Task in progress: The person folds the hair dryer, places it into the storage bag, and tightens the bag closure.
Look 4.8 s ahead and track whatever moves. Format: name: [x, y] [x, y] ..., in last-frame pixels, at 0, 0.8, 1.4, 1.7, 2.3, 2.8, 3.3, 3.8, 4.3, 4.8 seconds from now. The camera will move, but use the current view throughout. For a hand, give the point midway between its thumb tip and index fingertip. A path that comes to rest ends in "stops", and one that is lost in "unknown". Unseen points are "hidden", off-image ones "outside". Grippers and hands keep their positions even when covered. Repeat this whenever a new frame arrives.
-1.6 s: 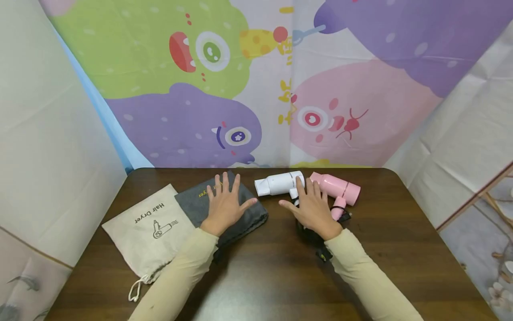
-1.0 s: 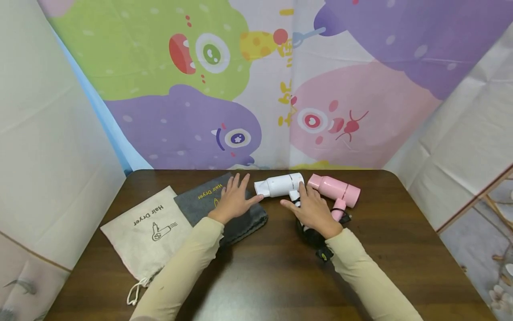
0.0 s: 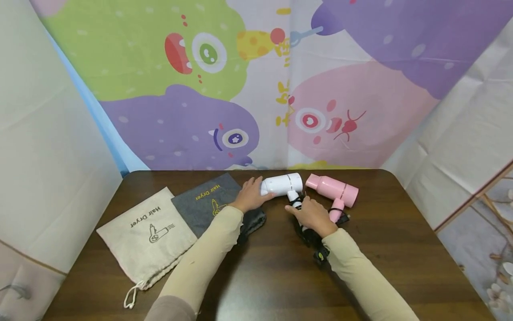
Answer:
white folding hair dryer with black cord: [285, 187] [285, 188] [285, 186] [284, 183] [283, 180] [279, 181] [278, 184] [274, 187] [272, 193] [266, 204]
left hand: [265, 183] [266, 185] [265, 185] [264, 182] [260, 181] [257, 182] [254, 188] [250, 189] [250, 190] [254, 196]
right hand: [292, 201] [294, 213] [294, 211] [294, 206] [294, 203] [294, 204] [295, 207] [296, 209] [296, 215] [293, 221]

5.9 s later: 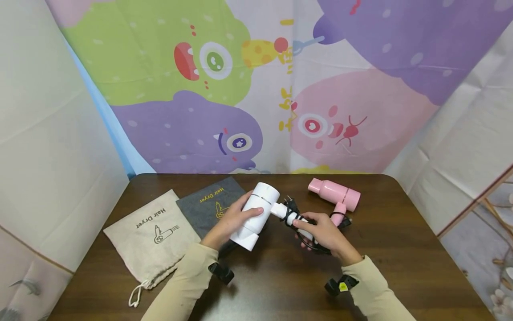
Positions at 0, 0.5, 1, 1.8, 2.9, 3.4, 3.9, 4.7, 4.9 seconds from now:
white folding hair dryer with black cord: [265, 210] [265, 210] [265, 212] [268, 211] [275, 213] [271, 214] stops
right hand: [289, 219] [289, 217] [288, 217] [284, 213] [286, 211] [282, 211] [282, 209] [280, 216] [281, 216]

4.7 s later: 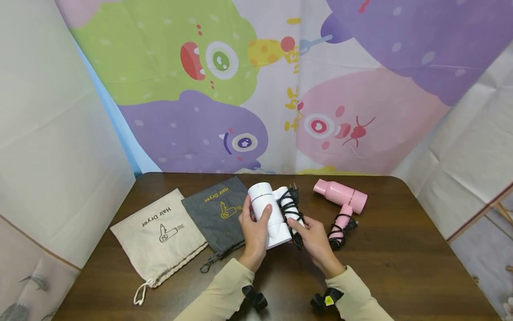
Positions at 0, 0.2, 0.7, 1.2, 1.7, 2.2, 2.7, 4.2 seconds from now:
white folding hair dryer with black cord: [273, 212] [274, 212] [280, 214] [285, 213] [289, 214] [290, 216] [290, 217] [285, 224]
left hand: [256, 198] [257, 199] [260, 201] [258, 203] [255, 211] [251, 224] [247, 233] [244, 213]
right hand: [285, 217] [286, 217] [291, 216] [296, 215] [300, 215] [301, 216] [302, 216] [296, 222]

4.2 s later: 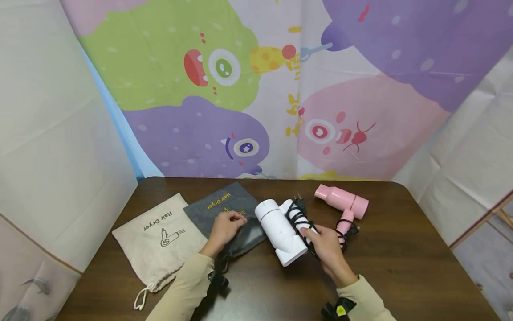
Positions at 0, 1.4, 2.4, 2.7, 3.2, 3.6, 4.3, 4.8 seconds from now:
white folding hair dryer with black cord: [286, 228] [271, 248] [272, 248] [270, 251] [269, 248] [269, 244] [268, 240] [268, 238]
dark gray drawstring bag: [228, 218] [235, 220] [236, 219] [238, 218] [243, 217] [248, 214] [251, 209] [259, 209]
left hand: [245, 217] [257, 211] [261, 212] [261, 205] [267, 207] [269, 218] [272, 222] [251, 223]
right hand: [297, 226] [279, 240] [279, 242] [279, 244] [277, 242] [278, 236] [274, 231] [277, 230]

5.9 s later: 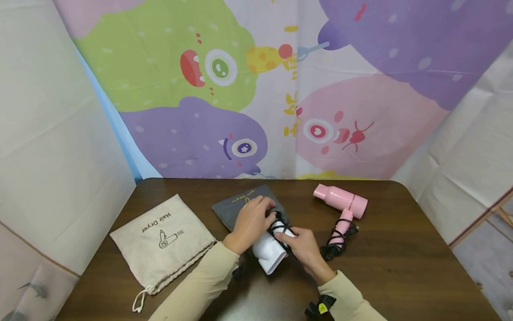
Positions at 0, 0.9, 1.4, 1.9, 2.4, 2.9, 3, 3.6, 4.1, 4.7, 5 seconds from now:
left hand: [271, 207] [265, 221] [270, 220] [269, 227] [264, 226] [265, 229] [265, 229] [262, 230] [263, 236] [253, 236] [246, 237]
right hand: [273, 230] [277, 228] [274, 222] [264, 221] [261, 234] [280, 235] [281, 236] [283, 234] [280, 233] [288, 230] [285, 229]

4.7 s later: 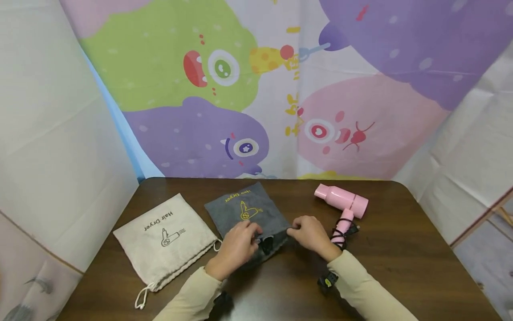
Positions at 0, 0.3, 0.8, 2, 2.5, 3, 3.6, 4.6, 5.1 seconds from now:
left hand: [254, 234] [247, 236] [239, 248] [238, 245] [240, 247] [226, 249] [219, 239] [205, 218] [203, 219]
right hand: [289, 230] [286, 228] [289, 229] [285, 233] [288, 233] [294, 235] [300, 221] [312, 201] [328, 202]

